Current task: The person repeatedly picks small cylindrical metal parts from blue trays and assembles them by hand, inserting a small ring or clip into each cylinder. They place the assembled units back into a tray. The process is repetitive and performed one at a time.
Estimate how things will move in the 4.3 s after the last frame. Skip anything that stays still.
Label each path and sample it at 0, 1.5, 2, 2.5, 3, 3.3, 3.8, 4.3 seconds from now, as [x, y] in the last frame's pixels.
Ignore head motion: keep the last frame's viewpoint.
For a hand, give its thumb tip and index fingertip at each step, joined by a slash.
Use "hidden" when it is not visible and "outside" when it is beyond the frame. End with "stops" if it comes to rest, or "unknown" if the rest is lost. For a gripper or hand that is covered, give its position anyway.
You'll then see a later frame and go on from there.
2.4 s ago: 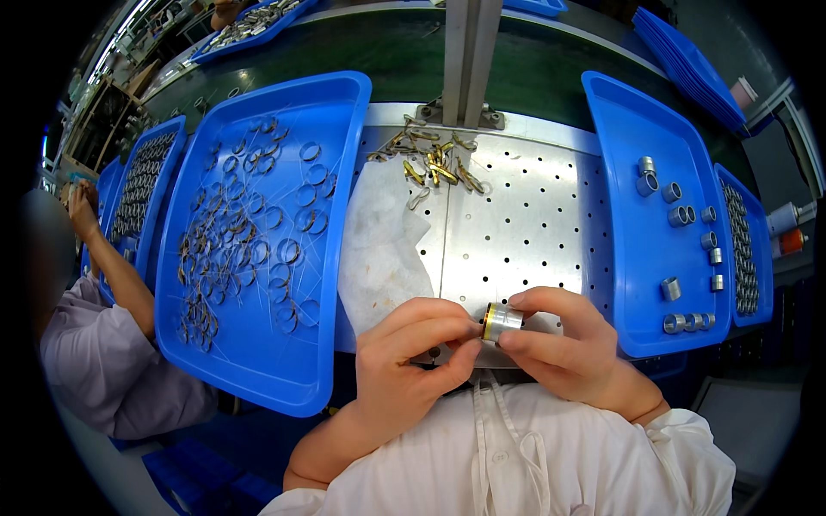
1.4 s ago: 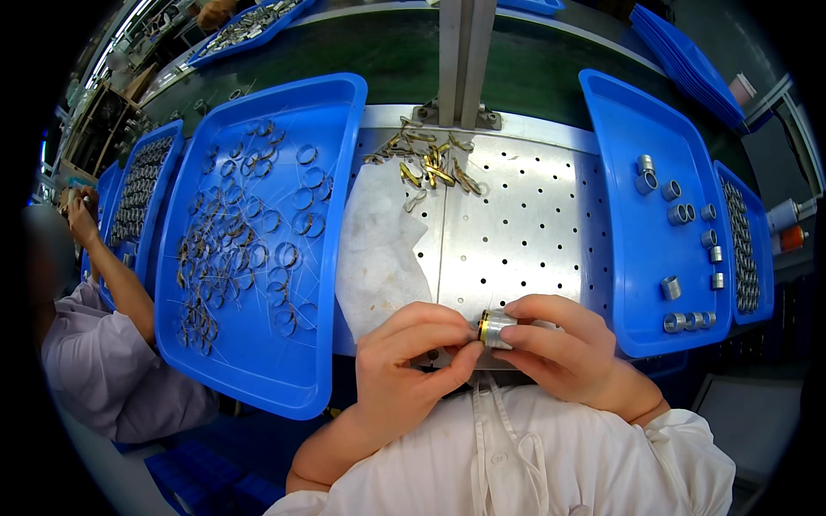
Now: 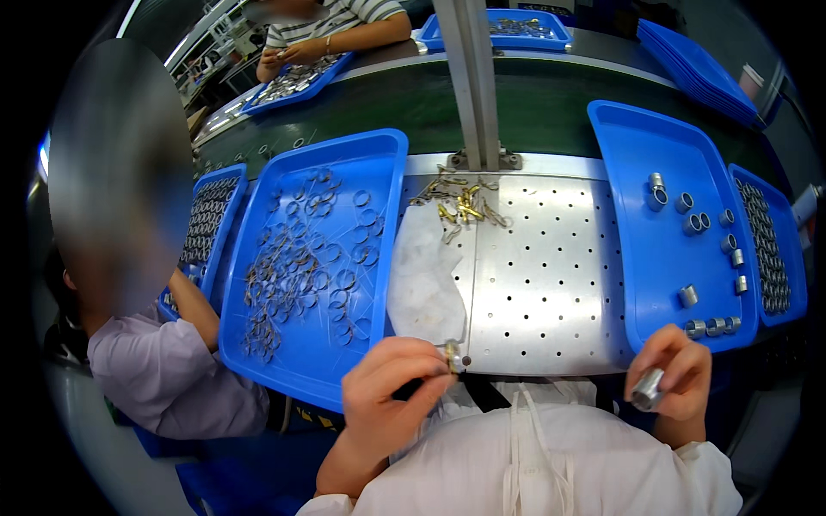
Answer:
silver metal cylinder with yellow band: hidden [308, 142] [292, 116] [498, 280] [526, 321] [522, 327] stops
left hand: [439, 371]/[431, 362] [496, 359]/[511, 331] [501, 357]/[517, 328] [480, 342]/[477, 308] [511, 342]/[502, 323] [508, 343]/[502, 331] stops
right hand: [646, 410]/[658, 385] [318, 135]/[312, 135] [299, 115]/[300, 111] [526, 293]/[518, 277] [533, 346]/[535, 328] [527, 347]/[532, 331] [529, 346]/[533, 331] [522, 350]/[528, 337]

